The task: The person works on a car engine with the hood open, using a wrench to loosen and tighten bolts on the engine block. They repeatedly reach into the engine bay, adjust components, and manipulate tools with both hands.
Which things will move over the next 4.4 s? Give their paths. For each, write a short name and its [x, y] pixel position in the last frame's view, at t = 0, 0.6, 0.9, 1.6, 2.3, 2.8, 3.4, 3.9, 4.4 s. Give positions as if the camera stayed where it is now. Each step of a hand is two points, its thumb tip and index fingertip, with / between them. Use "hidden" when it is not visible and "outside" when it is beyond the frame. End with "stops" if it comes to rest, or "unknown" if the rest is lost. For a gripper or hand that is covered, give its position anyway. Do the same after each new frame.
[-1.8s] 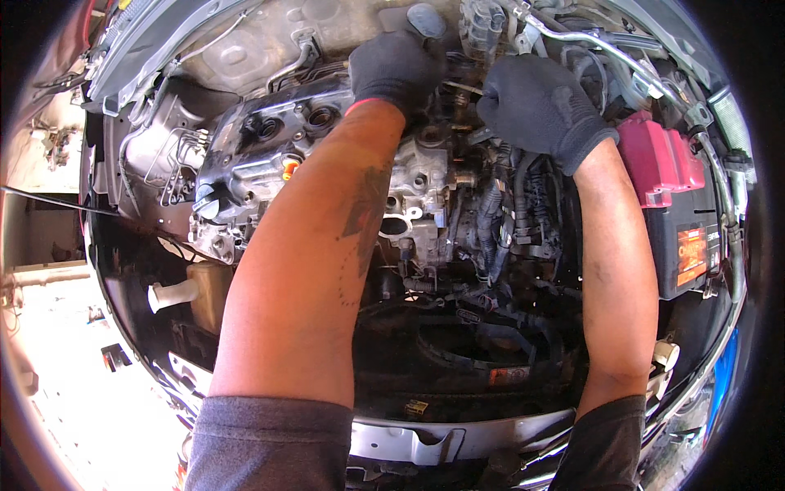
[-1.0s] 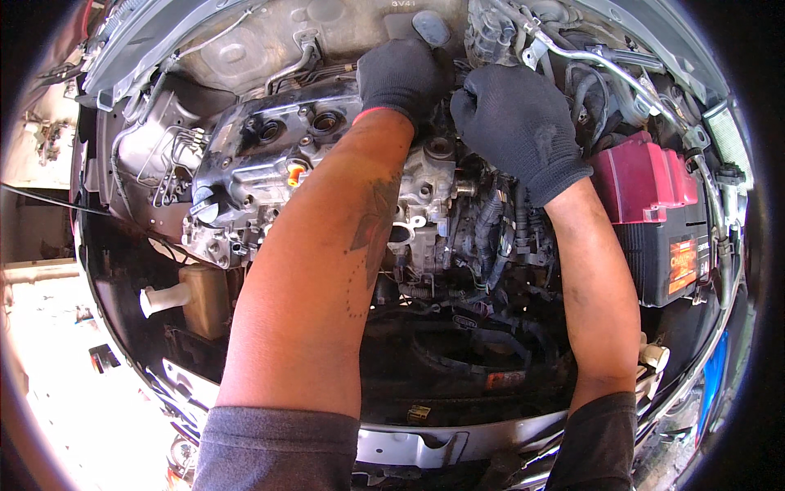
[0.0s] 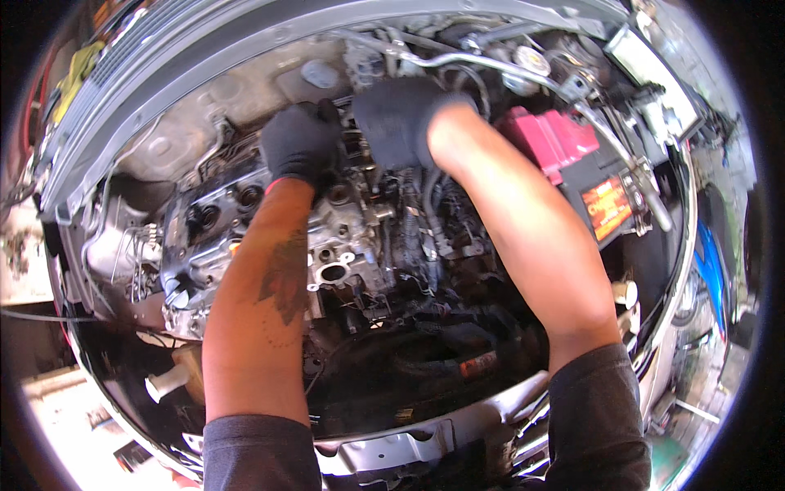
long silver combination wrench: hidden [537, 420] [490, 469] [476, 477] [467, 484] stops
left hand: [331, 103]/[314, 123] [314, 112]/[294, 133] [324, 104]/[302, 124] [327, 95]/[308, 122] [335, 98]/[319, 122] [339, 100]/[323, 125] stops
right hand: [363, 129]/[367, 132] [581, 417]/[554, 398] [529, 453]/[518, 443] [518, 480]/[516, 463] [439, 195]/[432, 177] [431, 175]/[429, 163] [424, 166]/[423, 155] [424, 173]/[422, 163] [419, 175]/[418, 165]

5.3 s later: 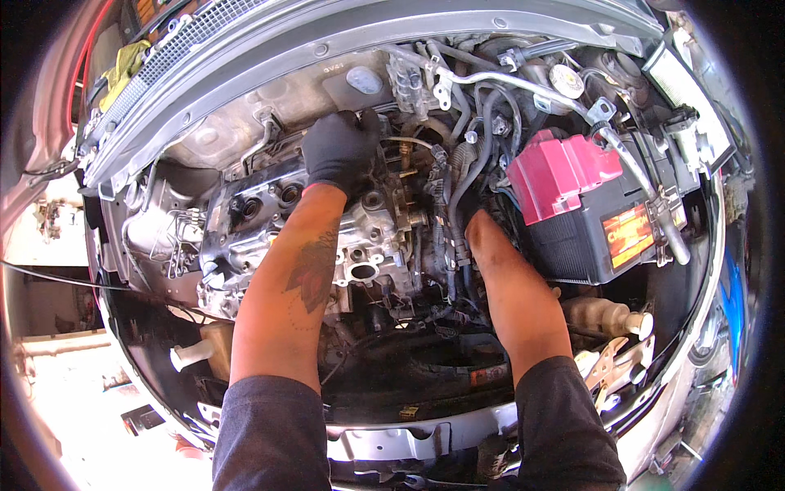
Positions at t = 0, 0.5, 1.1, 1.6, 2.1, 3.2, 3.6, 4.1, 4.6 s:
long silver combination wrench: [451, 485] [451, 485] [451, 485] [451, 485] [451, 485] [451, 485] [451, 485] [451, 485] [467, 480]
left hand: [375, 109]/[354, 134] [418, 178]/[406, 164] [401, 182]/[401, 173] [402, 184]/[394, 175] [413, 182]/[408, 173] [442, 176]/[442, 162] [430, 173]/[428, 156] [373, 168]/[360, 149] [372, 160]/[352, 147]
right hand: [443, 177]/[442, 166] [443, 173]/[441, 163] [430, 173]/[428, 165] [423, 174]/[421, 165] [428, 181]/[425, 172] [466, 196]/[463, 187] [466, 191]/[459, 183] [463, 206]/[464, 198] [522, 488]/[524, 467]

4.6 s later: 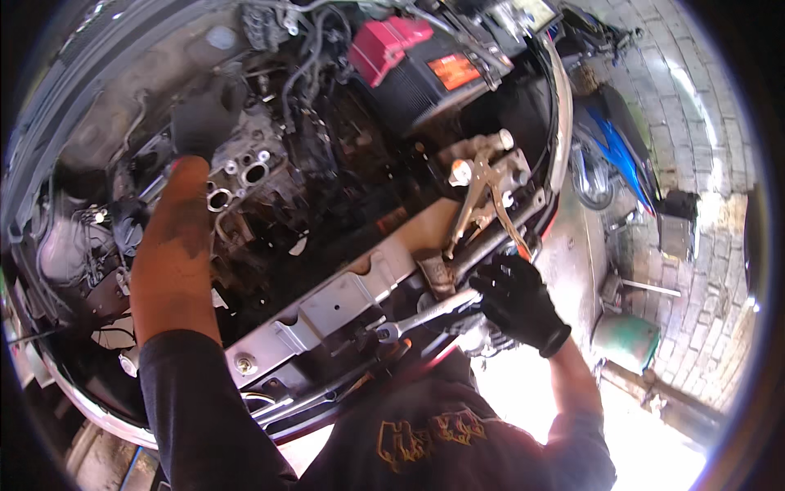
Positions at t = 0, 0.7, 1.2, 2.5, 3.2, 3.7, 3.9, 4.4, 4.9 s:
long silver combination wrench: [432, 313] [324, 90] [299, 122] [287, 121] [278, 111] [270, 96] [253, 89] [278, 68] [251, 61]
left hand: [240, 90]/[221, 88] [243, 91]/[231, 85] [241, 96]/[225, 86] [246, 96]/[230, 84] [266, 122]/[250, 89] [304, 97]/[276, 68] [287, 75]/[260, 59] [274, 46]/[262, 43] [250, 68]/[241, 68]
right hand: [485, 303]/[471, 277] [355, 103]/[335, 88] [309, 124]/[305, 121] [287, 123]/[287, 114] [264, 102]/[268, 94] [261, 106]/[256, 96] [246, 85]/[247, 86] [251, 69]/[255, 61] [244, 51]/[240, 40]

